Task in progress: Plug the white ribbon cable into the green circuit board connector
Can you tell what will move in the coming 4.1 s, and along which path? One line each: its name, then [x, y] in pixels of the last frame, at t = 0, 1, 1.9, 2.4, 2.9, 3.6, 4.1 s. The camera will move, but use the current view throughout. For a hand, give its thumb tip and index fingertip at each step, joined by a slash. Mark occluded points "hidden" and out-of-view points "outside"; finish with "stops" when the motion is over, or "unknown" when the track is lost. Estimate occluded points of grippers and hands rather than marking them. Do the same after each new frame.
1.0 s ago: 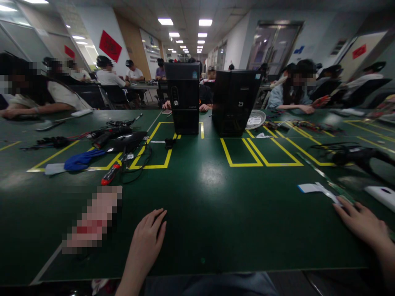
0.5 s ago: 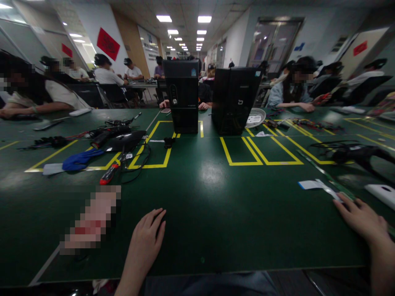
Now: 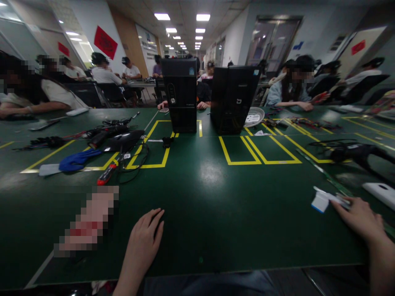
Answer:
white ribbon cable with blue tip: [322, 197] [234, 218] [193, 229] stops
long green circuit board: [322, 171] [322, 171] [322, 171] [322, 171] [289, 173] [245, 176] [192, 192]
right hand: [334, 196]/[343, 200] [242, 224]/[235, 210] [256, 206]/[253, 190] [343, 199]/[357, 199] unknown

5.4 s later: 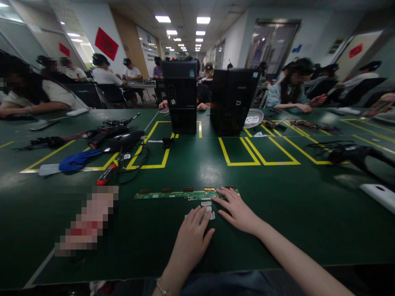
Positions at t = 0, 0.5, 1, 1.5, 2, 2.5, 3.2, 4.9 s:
left hand: [211, 228]/[212, 212] [212, 226]/[212, 210] [212, 226]/[212, 209] [212, 227]/[212, 209] [210, 228]/[212, 208] [200, 218]/[204, 204] [168, 221]/[171, 209] [167, 221]/[171, 209]

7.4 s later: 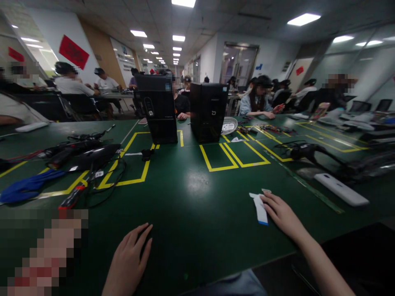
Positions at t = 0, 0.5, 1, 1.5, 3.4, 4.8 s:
white ribbon cable with blue tip: [259, 206] [210, 225] [171, 243] stops
long green circuit board: [305, 185] [305, 185] [305, 185] [305, 185] [280, 185] [187, 194]
right hand: [264, 205]/[259, 198] [217, 231]/[210, 215] [182, 258]/[175, 227] [299, 186]/[309, 183] [318, 220]/[313, 207] [223, 198]/[222, 187]

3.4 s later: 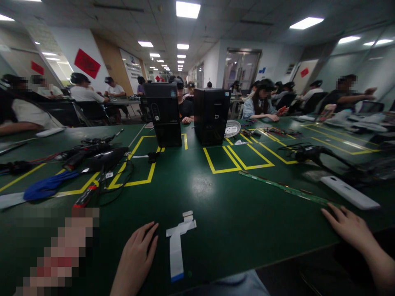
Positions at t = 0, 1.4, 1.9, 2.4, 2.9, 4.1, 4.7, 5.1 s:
white ribbon cable with blue tip: [175, 240] [175, 240] [177, 240] [181, 231] [185, 229] stops
long green circuit board: [284, 187] [191, 194] [169, 209] [168, 210] [171, 208] stops
left hand: [156, 238]/[157, 224] [156, 237]/[158, 224] [171, 241]/[176, 227] [193, 238]/[194, 223] [198, 236]/[200, 221] [200, 236]/[201, 219] [196, 237]/[200, 220] [195, 236]/[201, 220]
right hand: [326, 224]/[320, 210] [227, 199]/[225, 188] [210, 216]/[210, 201] [207, 215]/[200, 203] [206, 220]/[199, 207] stops

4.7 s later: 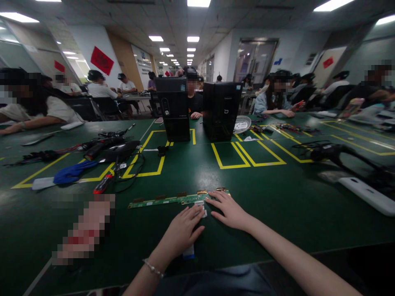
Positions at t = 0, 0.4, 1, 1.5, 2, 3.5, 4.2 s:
white ribbon cable with blue tip: [193, 220] [193, 220] [193, 220] [187, 225] [187, 225] hidden [201, 223]
long green circuit board: [180, 200] [180, 199] [181, 200] [180, 199] [181, 199] hidden [194, 197]
left hand: [202, 228]/[207, 212] [201, 227]/[208, 212] [200, 223]/[207, 210] [168, 226]/[172, 216] stops
right hand: [212, 213]/[205, 200] [212, 214]/[205, 200] [212, 213]/[205, 200] [209, 216]/[199, 207] [206, 225]/[198, 209] unknown

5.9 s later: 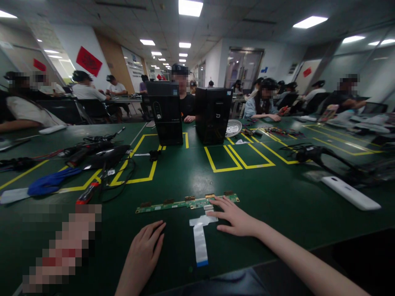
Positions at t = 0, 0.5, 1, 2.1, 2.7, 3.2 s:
white ribbon cable with blue tip: [199, 230] [213, 222] [267, 187] [290, 185] [296, 195] [241, 204]
long green circuit board: [189, 204] [209, 196] [283, 183] [314, 186] stops
right hand: [219, 229]/[207, 213] [232, 223]/[222, 209] [283, 198]/[282, 190] [304, 192]/[305, 191] [307, 194]/[305, 193] [253, 223]/[245, 211]

